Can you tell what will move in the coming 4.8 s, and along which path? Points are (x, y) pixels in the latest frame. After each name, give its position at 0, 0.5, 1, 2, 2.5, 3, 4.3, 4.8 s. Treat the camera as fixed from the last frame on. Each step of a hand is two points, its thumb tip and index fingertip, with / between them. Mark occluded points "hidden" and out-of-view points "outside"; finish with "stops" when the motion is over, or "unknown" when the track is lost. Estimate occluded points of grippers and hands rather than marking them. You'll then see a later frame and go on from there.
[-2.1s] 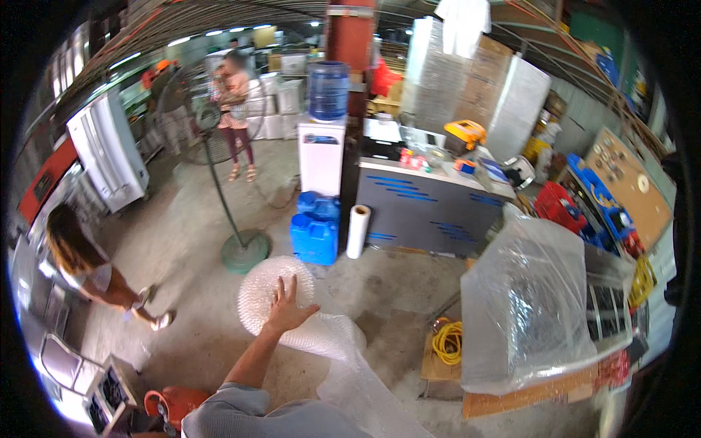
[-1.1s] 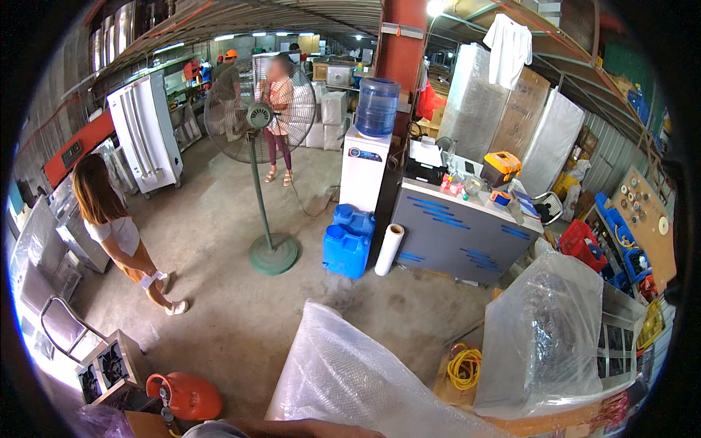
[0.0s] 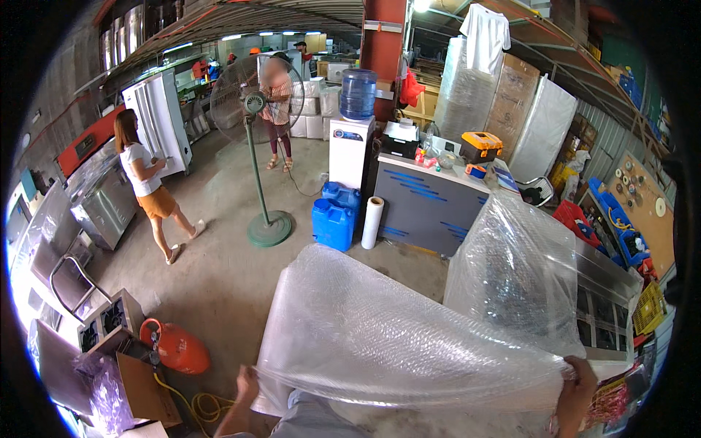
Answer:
roll of clear bubble wrap with loose end: (367, 334) (322, 388) (284, 393) (444, 383) (458, 417) outside outside (589, 422)
left hand: (263, 367)/(265, 368) (105, 288)/(109, 279) (82, 235)/(79, 218) (452, 329)/(418, 310) (461, 421)/(418, 414) outside outside/(584, 433) (601, 411)/(601, 407)
right hand: (570, 383)/(570, 371) outside outside unknown

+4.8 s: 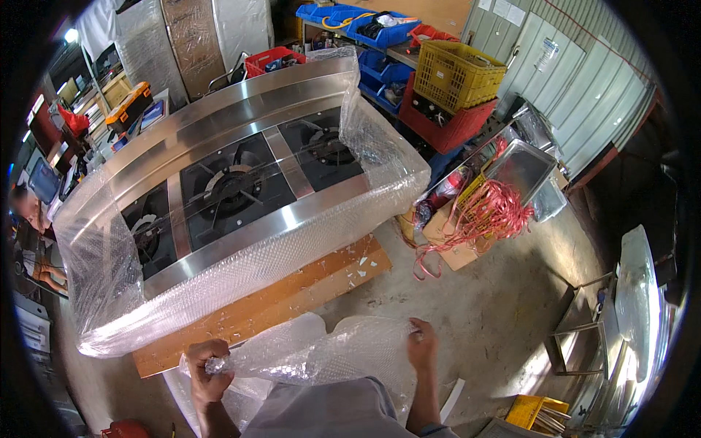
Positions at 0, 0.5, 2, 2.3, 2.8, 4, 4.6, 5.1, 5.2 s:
roll of clear bubble wrap with loose end: (296, 356) (356, 271) (330, 234) (325, 231) (312, 244) (240, 324) (154, 330) (153, 318) (149, 322)
left hand: (226, 369)/(219, 361) (167, 289)/(179, 296) (169, 274)/(172, 283) (161, 275)/(164, 288) (198, 251)/(190, 258) (220, 371)/(218, 371) (93, 339)/(93, 344) (111, 318)/(108, 318) (112, 317)/(109, 318)
right hand: (412, 334)/(410, 320) (494, 231)/(492, 212) (408, 145)/(406, 146) (405, 147)/(405, 151) (410, 121)/(412, 119) (247, 252)/(237, 228) (256, 261)/(247, 238) (257, 258)/(249, 234) (239, 248)/(235, 229)

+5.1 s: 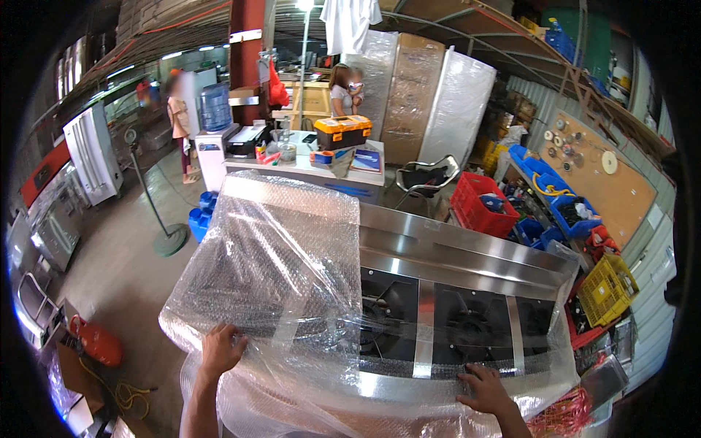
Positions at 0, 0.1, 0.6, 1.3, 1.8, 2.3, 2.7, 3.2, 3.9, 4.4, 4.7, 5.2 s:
roll of clear bubble wrap with loose end: (318, 389) (309, 390) (245, 389) (203, 379) (193, 360) (202, 361) (229, 371) (238, 384) (261, 437) outside outside (204, 419)
left hand: (245, 340)/(238, 336) (247, 340)/(240, 336) (253, 343)/(249, 334) (196, 373)/(197, 371) (175, 299)/(177, 302) (189, 310)/(193, 310) (177, 307)/(182, 308) (131, 346)/(138, 347) outside/(130, 431) outside outside outside
right hand: (458, 398)/(462, 377) (454, 386)/(460, 370) (256, 357)/(263, 340) (272, 361)/(275, 343) (276, 360)/(279, 343) (273, 360)/(279, 344) (283, 356)/(287, 340) (400, 376)/(413, 360) (488, 386)/(493, 381) outside outside outside

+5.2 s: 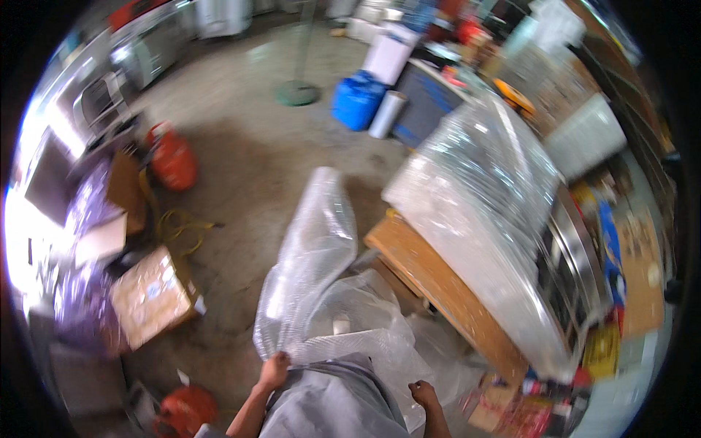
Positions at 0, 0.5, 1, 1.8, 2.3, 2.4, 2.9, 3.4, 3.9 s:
roll of clear bubble wrap with loose end: (312, 274) (296, 263) (294, 264) (249, 211) (277, 212) (273, 218) (227, 203) (249, 242) (272, 298)
left hand: (289, 360)/(288, 362) (388, 369)/(390, 369) (330, 343)/(332, 343) (278, 421)/(275, 421) outside outside outside outside outside
right hand: (408, 384)/(414, 385) (328, 277)/(330, 269) (289, 330)/(289, 326) (232, 201)/(235, 195) (305, 157)/(309, 159) (295, 164)/(300, 166) (296, 113)/(297, 112) (279, 112)/(287, 100) (287, 281)/(284, 280)

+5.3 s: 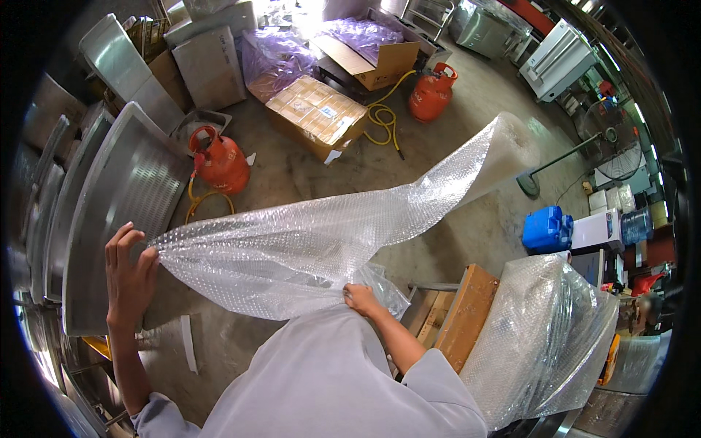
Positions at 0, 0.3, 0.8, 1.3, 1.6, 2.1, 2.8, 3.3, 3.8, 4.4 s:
roll of clear bubble wrap with loose end: (383, 219) (386, 214) (381, 218) (381, 208) (376, 208) (366, 219) (372, 224) (363, 217) (357, 202) (336, 209)
left hand: (150, 259)/(148, 252) (129, 266)/(128, 259) (118, 278)/(115, 275) (117, 298)/(115, 295) (116, 299)/(114, 294) (109, 296)/(107, 290) (95, 292)/(94, 284) (95, 295)/(96, 287) (97, 297)/(95, 287) (105, 297)/(100, 290)
right hand: (343, 297)/(344, 292) (356, 286)/(362, 283) (389, 279)/(387, 270) (387, 250)/(380, 221) (381, 255)/(367, 228) (357, 259)/(346, 253) (371, 273)/(364, 272) (377, 252)/(370, 245) (330, 242)/(320, 218) (294, 245)/(292, 240)

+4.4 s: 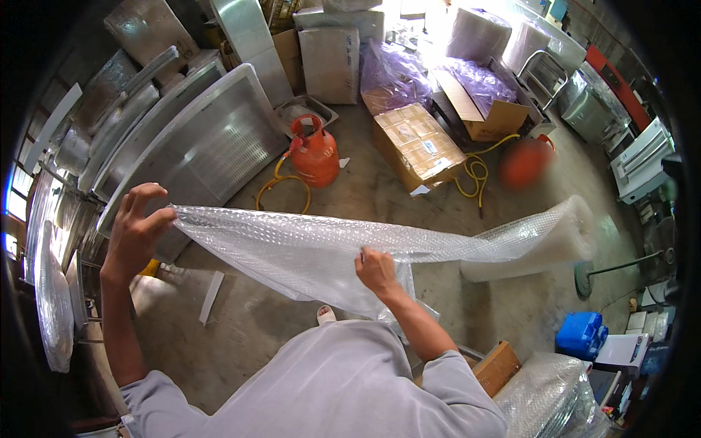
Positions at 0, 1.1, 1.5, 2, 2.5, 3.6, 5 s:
roll of clear bubble wrap with loose end: (416, 244) (408, 257) (414, 261) (424, 258) (425, 257) (422, 262) (428, 249)
left hand: (167, 224)/(166, 216) (172, 219)/(171, 210) (179, 220)/(176, 213) (176, 206)/(176, 199) (176, 193)/(176, 187) (179, 207)/(179, 203) (164, 177)/(164, 173)
right hand: (361, 259)/(360, 254) (338, 274)/(343, 262) (388, 293)/(392, 286) (402, 300)/(406, 297) (412, 304)/(417, 302) (460, 277)/(469, 275) (429, 271)/(436, 266)

